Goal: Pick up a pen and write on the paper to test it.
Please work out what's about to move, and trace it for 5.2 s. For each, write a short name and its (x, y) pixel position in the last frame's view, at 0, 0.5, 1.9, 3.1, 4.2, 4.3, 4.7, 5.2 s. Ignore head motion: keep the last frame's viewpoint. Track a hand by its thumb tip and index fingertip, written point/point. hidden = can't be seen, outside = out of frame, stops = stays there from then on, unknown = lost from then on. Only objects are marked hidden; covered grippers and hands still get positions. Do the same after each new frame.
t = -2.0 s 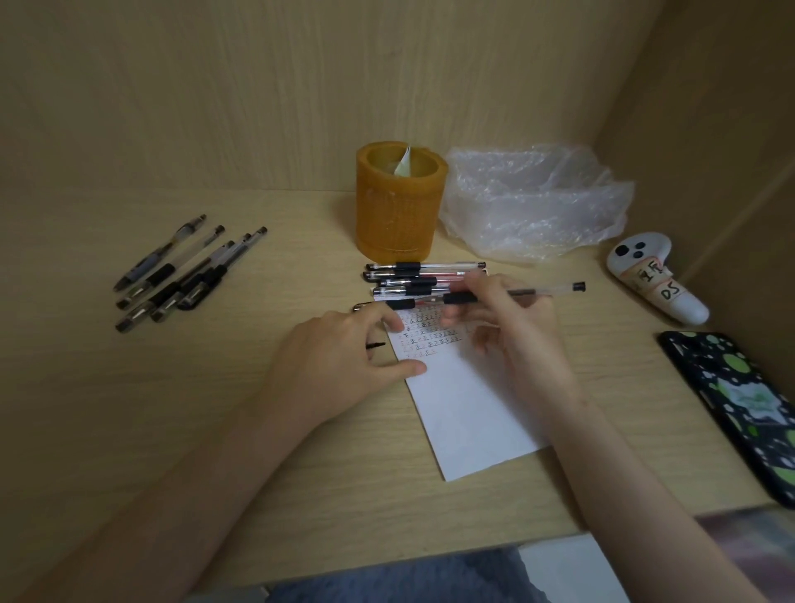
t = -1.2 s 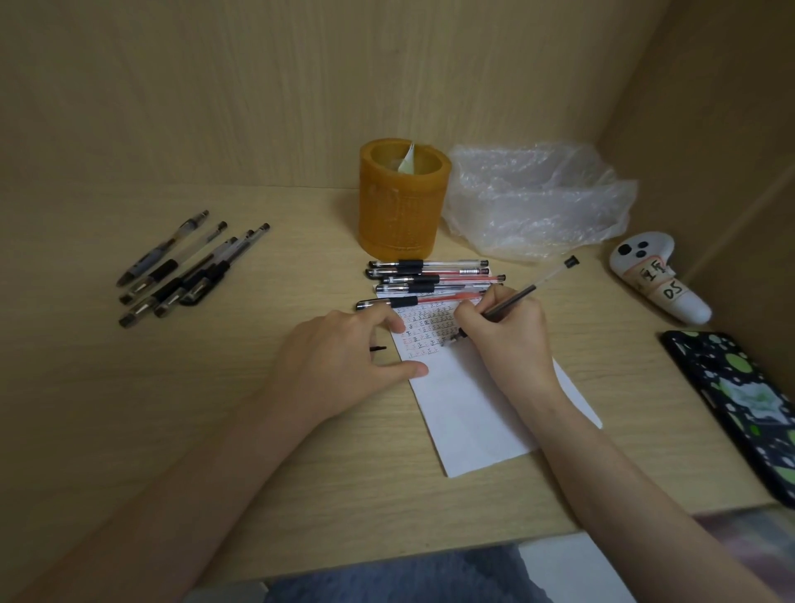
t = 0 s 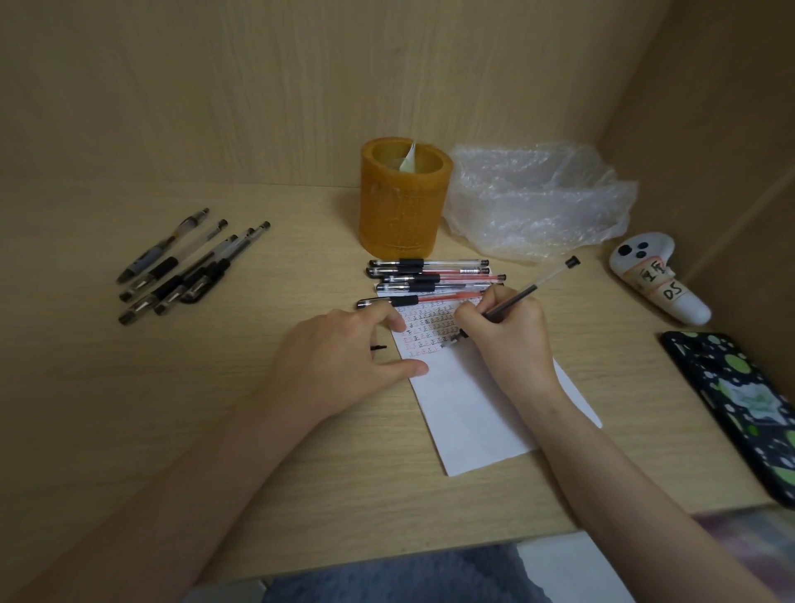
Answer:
black gel pen: (512, 302) (508, 302) (496, 293) (459, 290) (417, 276) stops
black gel pen: (226, 262) (226, 262) (226, 262) (226, 262) (228, 256) (229, 255) (276, 275) (302, 266)
black gel pen: (178, 280) (178, 280) (178, 280) (178, 280) (178, 280) (178, 280) (212, 293) (253, 309)
black gel pen with pale barrel: (205, 271) (205, 271) (205, 271) (205, 271) hidden hidden (249, 281) (289, 267)
left hand: (433, 364)/(408, 319) (434, 363)/(408, 320) (394, 316)/(412, 262) (413, 315)/(414, 323) (266, 279)/(241, 242) (260, 275)/(223, 240) (274, 279)/(258, 255) (301, 276)/(292, 254)
right hand: (460, 307)/(474, 326) (457, 305)/(469, 326) (465, 268)/(480, 297) (445, 288)/(427, 288) (450, 287)/(436, 257) (440, 294)/(416, 271) (436, 300)/(409, 285) (437, 298)/(410, 283)

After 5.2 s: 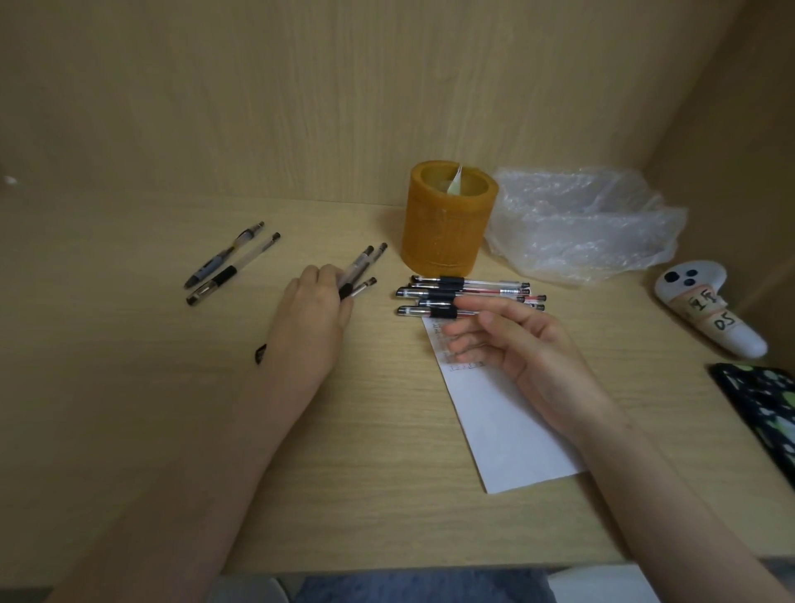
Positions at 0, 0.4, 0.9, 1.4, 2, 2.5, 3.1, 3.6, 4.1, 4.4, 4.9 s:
black gel pen: (352, 280) (377, 286) (367, 279) (502, 311) (561, 306) (565, 321) (561, 322) stops
black gel pen: (318, 318) (374, 298) (324, 335) stops
black gel pen with pale barrel: (340, 280) (368, 284) (337, 292) (306, 300) stops
left hand: (349, 289)/(341, 267) (375, 295)/(370, 271) (351, 307)/(344, 289) (464, 327)/(460, 331) (478, 364)/(458, 332) (483, 383)/(458, 344) stops
right hand: (482, 316)/(455, 300) (487, 311)/(460, 298) (486, 311)/(458, 300) (481, 316)/(467, 311) (549, 286)/(539, 293) (504, 300)/(506, 336) (500, 319)/(504, 346) (500, 320)/(506, 349) (502, 327)/(509, 353) stops

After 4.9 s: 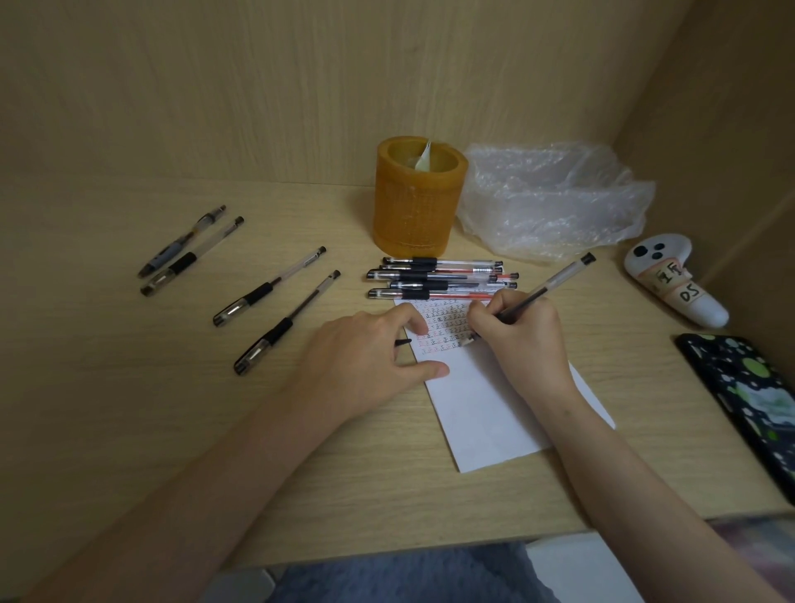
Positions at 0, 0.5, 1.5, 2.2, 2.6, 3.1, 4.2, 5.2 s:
black gel pen: (528, 300) (531, 297) (517, 297) (468, 293) (452, 280) (433, 264) stops
black gel pen: (287, 322) (287, 322) (287, 322) (287, 322) (287, 322) (288, 320) (444, 284) (542, 291)
left hand: (453, 364)/(429, 326) (454, 363)/(429, 326) (436, 334)/(442, 258) (434, 315)/(437, 262) (428, 301)/(422, 282) (335, 283)/(334, 258) (417, 300)/(418, 297) (451, 356)/(431, 319)
right hand: (472, 308)/(479, 333) (474, 308)/(484, 332) (470, 274)/(495, 306) (450, 302)/(437, 305) (498, 258)/(483, 257) (483, 263)/(482, 250) (491, 263)/(469, 262) (472, 281)/(496, 307)

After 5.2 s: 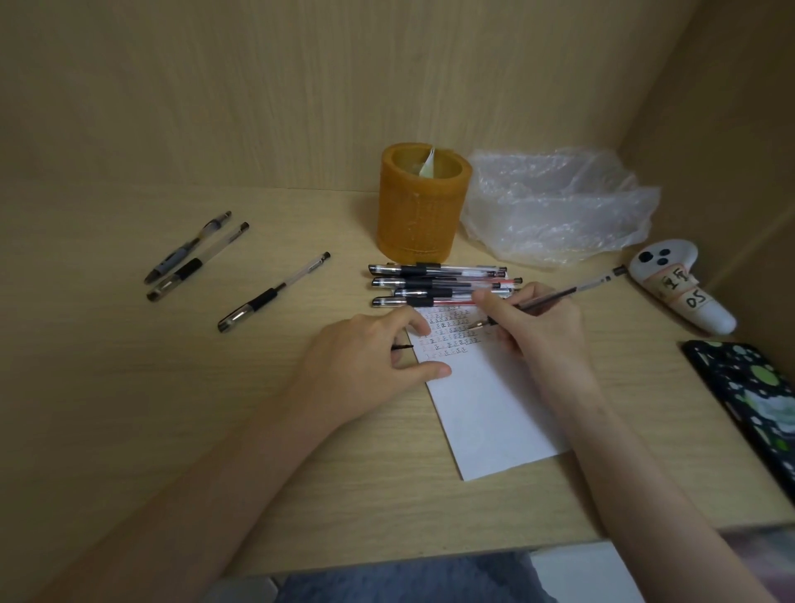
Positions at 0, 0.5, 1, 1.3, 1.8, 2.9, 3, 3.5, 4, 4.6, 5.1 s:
black gel pen: (547, 298) (545, 298) (538, 302) (535, 302) (539, 301) (538, 302) (534, 302) (535, 303) (539, 300) (535, 297) (499, 313)
left hand: (456, 363)/(435, 325) (454, 363)/(434, 325) (453, 363)/(434, 325) (453, 364)/(434, 326) (452, 363)/(435, 327) (451, 363)/(433, 328) (451, 363)/(431, 328) (451, 364)/(432, 327) (451, 365)/(434, 327) (425, 332)/(440, 261) (442, 342)/(464, 268)
right hand: (476, 288)/(501, 314) (475, 297)/(494, 327) (477, 303)/(490, 332) (475, 304)/(488, 334) (478, 304)/(491, 331) (479, 306)/(490, 332) (474, 306)/(486, 335) (476, 309)/(486, 335) (479, 311)/(494, 334) (489, 271)/(503, 304) (450, 306)/(457, 320)

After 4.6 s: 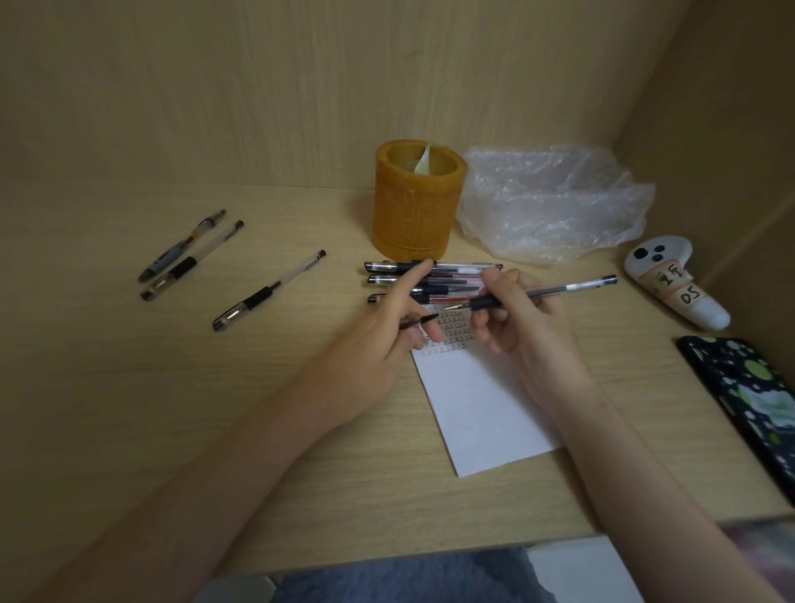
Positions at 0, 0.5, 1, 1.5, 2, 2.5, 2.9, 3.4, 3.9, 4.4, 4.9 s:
black gel pen: (530, 293) (495, 310) (479, 295) (466, 273) (443, 291) stops
black gel pen with pale barrel: (270, 290) (270, 290) (270, 290) (270, 290) (275, 292) (379, 265) (456, 291) (461, 285) (476, 302) (537, 296) (542, 300)
left hand: (420, 330)/(436, 258) (438, 340)/(460, 265) (421, 315)/(431, 311) (401, 284)/(396, 256) (278, 303)/(292, 252) (353, 286)/(366, 222) (419, 308)/(432, 265) (424, 299)/(423, 299) (440, 314)/(424, 301) (423, 313)/(414, 320) (448, 369)/(427, 324)
right hand: (485, 268)/(499, 301) (446, 303)/(453, 317) (459, 293)/(435, 294) (508, 260)/(494, 259) (489, 277)/(490, 268) (474, 282)/(454, 265) (474, 282)/(449, 279) (480, 274)/(453, 275) (455, 301)/(470, 299) (517, 261)/(473, 286) (473, 282)/(495, 319)

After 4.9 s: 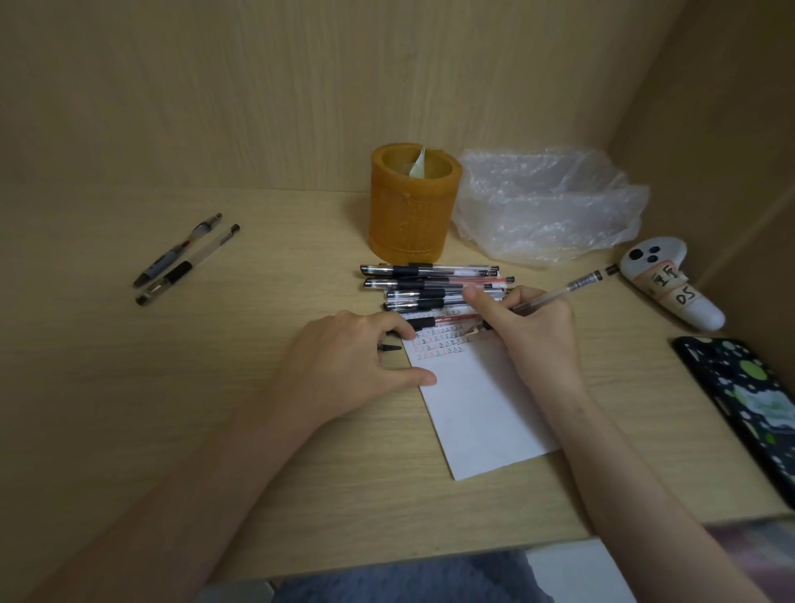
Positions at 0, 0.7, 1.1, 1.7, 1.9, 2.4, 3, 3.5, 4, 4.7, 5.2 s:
black gel pen with pale barrel: (537, 302) (537, 303) (535, 305) (538, 303) (535, 303) (535, 303) (535, 304) (536, 302) (559, 300) (479, 303) (481, 304)
left hand: (444, 372)/(423, 327) (443, 374)/(419, 330) (442, 374)/(419, 331) (441, 376)/(419, 332) (441, 377)/(418, 333) (440, 377)/(417, 333) (441, 375)/(416, 333) (440, 376)/(418, 332) (440, 359)/(424, 321) (432, 336)/(445, 277) (419, 323)/(428, 293)
right hand: (468, 285)/(491, 322) (483, 309)/(491, 329) (481, 309)/(493, 332) (483, 309)/(493, 331) (481, 312)/(494, 333) (483, 313)/(494, 334) (479, 312)/(495, 334) (480, 314)/(494, 334) (485, 275)/(505, 306) (448, 302)/(452, 300) (448, 312)/(455, 304)

